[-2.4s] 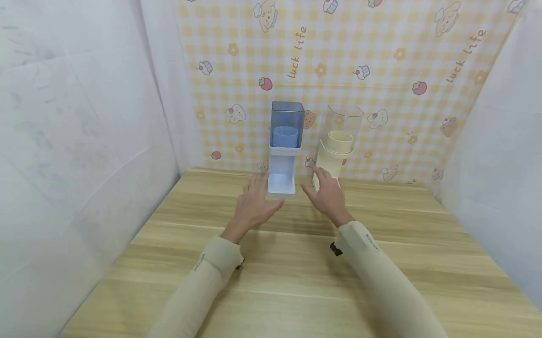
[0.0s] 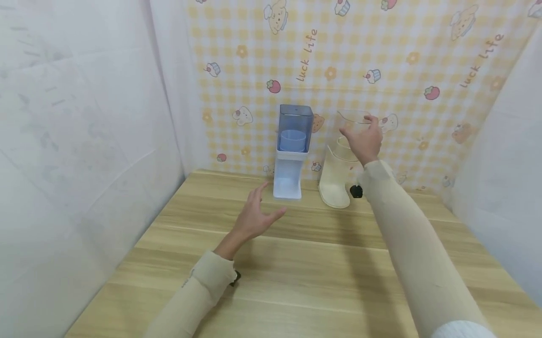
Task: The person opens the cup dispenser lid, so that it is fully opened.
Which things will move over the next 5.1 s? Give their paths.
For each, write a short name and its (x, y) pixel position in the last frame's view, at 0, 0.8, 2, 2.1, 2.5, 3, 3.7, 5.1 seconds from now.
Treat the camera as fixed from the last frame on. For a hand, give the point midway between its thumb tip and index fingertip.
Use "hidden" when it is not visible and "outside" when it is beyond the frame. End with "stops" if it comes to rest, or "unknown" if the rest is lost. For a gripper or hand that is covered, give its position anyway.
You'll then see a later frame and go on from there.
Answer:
cream cup dispenser base: (337, 171) (332, 184) (322, 220) (320, 226) (321, 230) (321, 231) stops
clear dispenser lid: (350, 135) (345, 148) (338, 180) (337, 182) (335, 185) stops
left hand: (274, 195) (283, 191) (301, 207) (301, 209) (304, 213) stops
right hand: (352, 120) (356, 139) (353, 169) (354, 170) (347, 180) (338, 185) (340, 183) (344, 177)

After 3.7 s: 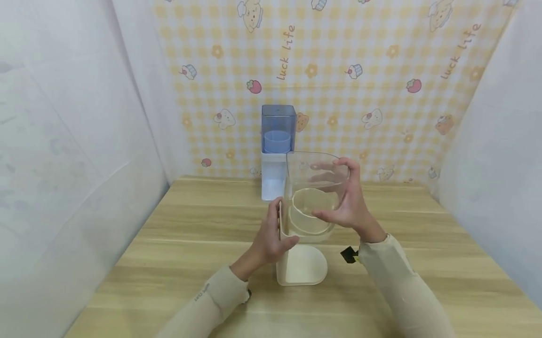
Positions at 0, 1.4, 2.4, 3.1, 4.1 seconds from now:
clear dispenser lid: (315, 192) (317, 192) (321, 192) (366, 178) (409, 213)
right hand: (322, 186) (326, 180) (332, 181) (398, 166) (441, 202)

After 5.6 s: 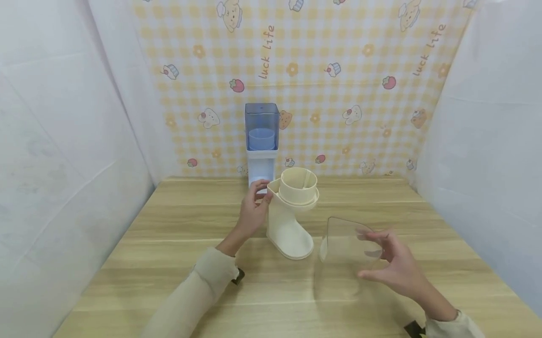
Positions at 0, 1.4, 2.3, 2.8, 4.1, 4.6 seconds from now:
cream cup dispenser base: (291, 212) (303, 204) (309, 189) (310, 180) (310, 168) (309, 167)
clear dispenser lid: (347, 255) (346, 254) (347, 251) (347, 250) (351, 235) (351, 225)
left hand: (268, 187) (297, 180) (305, 170) (304, 165) (304, 152) (303, 151)
right hand: (362, 259) (361, 250) (362, 249) (364, 247) (366, 228) (365, 216)

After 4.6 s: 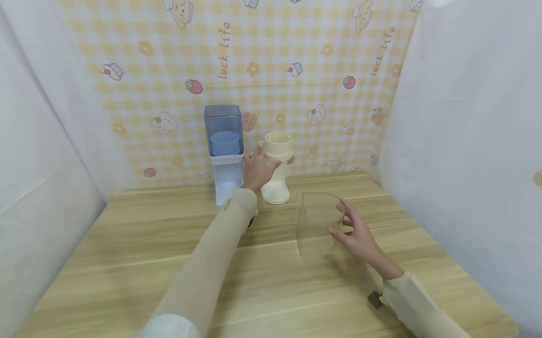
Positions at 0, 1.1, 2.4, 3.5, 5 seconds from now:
cream cup dispenser base: (276, 169) (247, 154) stops
clear dispenser lid: (320, 226) (312, 195) (307, 176) (302, 175) (302, 175)
left hand: (269, 153) (239, 189) (212, 200) (192, 192) (201, 198)
right hand: (333, 215) (325, 187) (320, 170) (315, 151) (211, 118)

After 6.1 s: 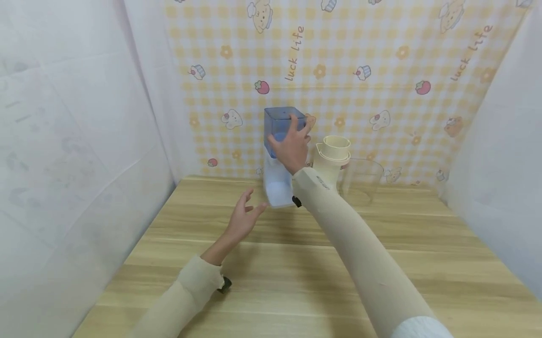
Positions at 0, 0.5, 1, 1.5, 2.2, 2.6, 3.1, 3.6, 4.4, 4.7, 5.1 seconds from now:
light blue cup dispenser base: (279, 171) (278, 173) (280, 182) (283, 192) (287, 214) (291, 226) (297, 240) (300, 245) stops
translucent blue dispenser lid: (284, 132) (283, 134) (285, 140) (288, 148) (291, 168) (295, 179) (303, 192) (306, 196) stops
left hand: (256, 196) (262, 196) (253, 195) (252, 197) (255, 201) (260, 205) (271, 213) (280, 220) stops
right hand: (277, 123) (277, 126) (283, 132) (292, 141) (303, 161) (311, 171) (320, 182) (324, 187) (314, 194) (317, 195) (318, 196)

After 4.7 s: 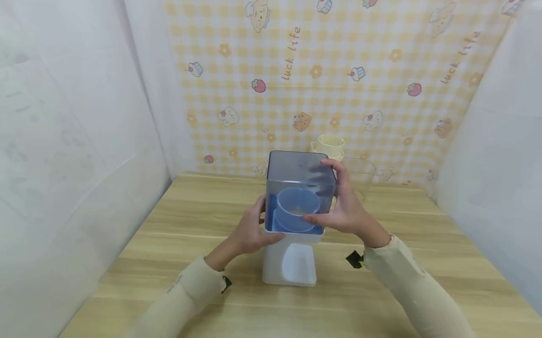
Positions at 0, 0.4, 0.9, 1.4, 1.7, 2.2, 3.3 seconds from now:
light blue cup dispenser base: (292, 238) (291, 240) (289, 241) (288, 238) (288, 239) (292, 236) (307, 205)
translucent blue dispenser lid: (300, 191) (299, 192) (307, 187) (348, 174) (376, 179) (400, 205) (377, 221)
left hand: (279, 214) (277, 214) (277, 216) (275, 216) (275, 215) (274, 212) (289, 182)
right hand: (310, 189) (311, 191) (320, 192) (366, 173) (397, 178) (418, 198) (395, 215)

